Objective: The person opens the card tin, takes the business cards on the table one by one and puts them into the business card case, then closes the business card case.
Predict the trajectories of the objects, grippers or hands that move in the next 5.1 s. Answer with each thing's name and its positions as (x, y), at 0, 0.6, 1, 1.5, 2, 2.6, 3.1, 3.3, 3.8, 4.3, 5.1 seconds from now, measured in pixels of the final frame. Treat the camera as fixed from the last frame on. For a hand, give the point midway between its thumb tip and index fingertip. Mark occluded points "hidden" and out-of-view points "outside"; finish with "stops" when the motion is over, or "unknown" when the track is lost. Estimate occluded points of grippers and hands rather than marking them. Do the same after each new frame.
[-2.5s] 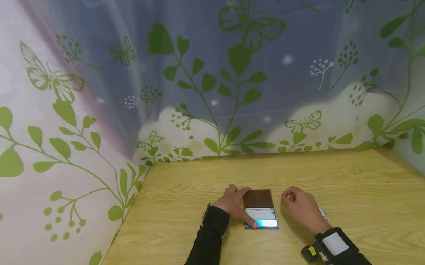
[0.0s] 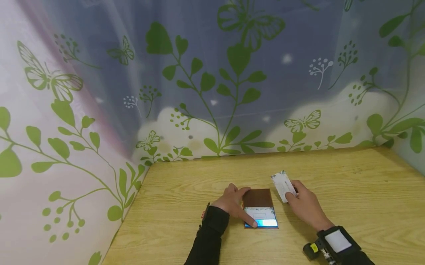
white business card with green corners and black lettering: (284, 186) (271, 190) (264, 199) (263, 204) (261, 209) (261, 210) (261, 209) (261, 209) (261, 210) stops
right hand: (283, 185) (274, 187) (268, 194) (267, 199) (267, 205) (267, 206) (267, 205) stops

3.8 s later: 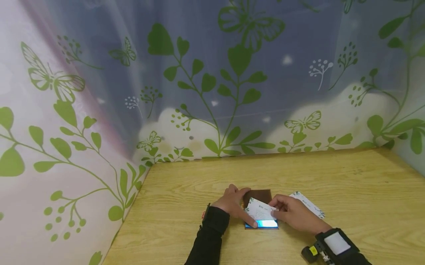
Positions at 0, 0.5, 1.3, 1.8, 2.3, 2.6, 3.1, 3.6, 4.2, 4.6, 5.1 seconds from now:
white business card with leafy border and fine print: (307, 204) (307, 204) (307, 204) (307, 204) (307, 204) (307, 204) (307, 204) (307, 204) (289, 196) (296, 193) (291, 185)
right hand: (267, 206) (265, 206) (264, 205) (264, 207) (263, 207) (263, 207) (267, 201) (289, 195) (288, 191) (292, 190) (288, 184)

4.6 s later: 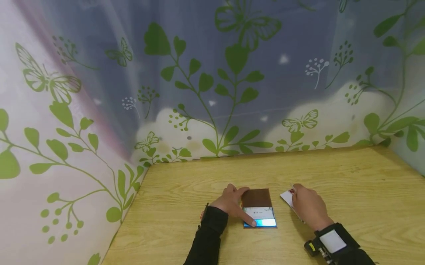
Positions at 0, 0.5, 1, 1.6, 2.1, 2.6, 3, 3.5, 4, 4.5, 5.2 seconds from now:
white business card with leafy border and fine print: (293, 191) (288, 183) (293, 183) (282, 179) (280, 181) (266, 189) (261, 197) (261, 202) (261, 205) (260, 209) (260, 211)
right hand: (290, 189) (286, 183) (290, 174) (282, 179) (280, 181) (271, 187) (268, 193) (266, 198) (265, 201) (265, 204) (263, 205)

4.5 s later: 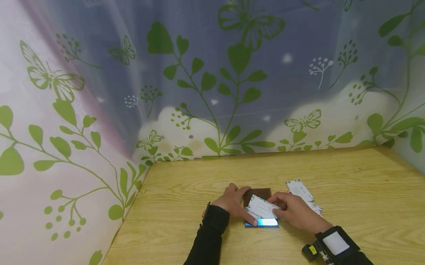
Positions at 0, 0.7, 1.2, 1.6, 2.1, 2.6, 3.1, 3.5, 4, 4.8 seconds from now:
white business card with leafy border and fine print: (300, 191) (300, 191) (300, 191) (300, 191) (292, 188) (294, 187) (292, 187) (291, 186) (286, 181) (274, 183)
right hand: (267, 203) (265, 205) (264, 206) (264, 204) (288, 188) (290, 196) (293, 188) (292, 186) (290, 180) (278, 184)

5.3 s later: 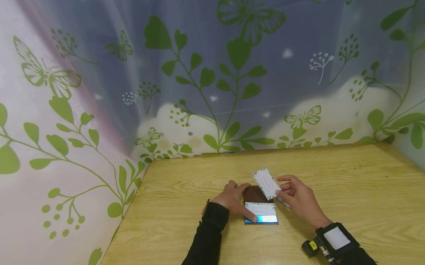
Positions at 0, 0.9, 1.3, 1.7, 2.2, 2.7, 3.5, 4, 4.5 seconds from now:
white business card with leafy border and fine print: (267, 183) (261, 194) (260, 201) (261, 206) (261, 208) stops
right hand: (274, 183) (269, 191) (267, 197) (267, 200) (266, 203) (265, 202) (264, 201) (263, 204) (268, 196)

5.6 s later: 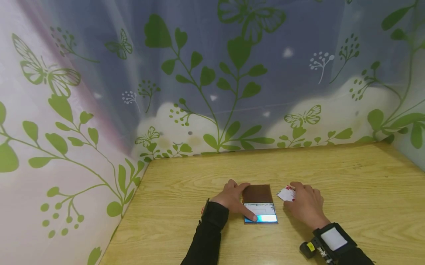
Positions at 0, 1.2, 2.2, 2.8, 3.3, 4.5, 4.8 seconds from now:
white business card with red flowers: (288, 194) (287, 186) (273, 185) (266, 191) (263, 201) (261, 202) (261, 205)
right hand: (285, 190) (284, 179) (275, 183) (270, 188) (268, 196) stops

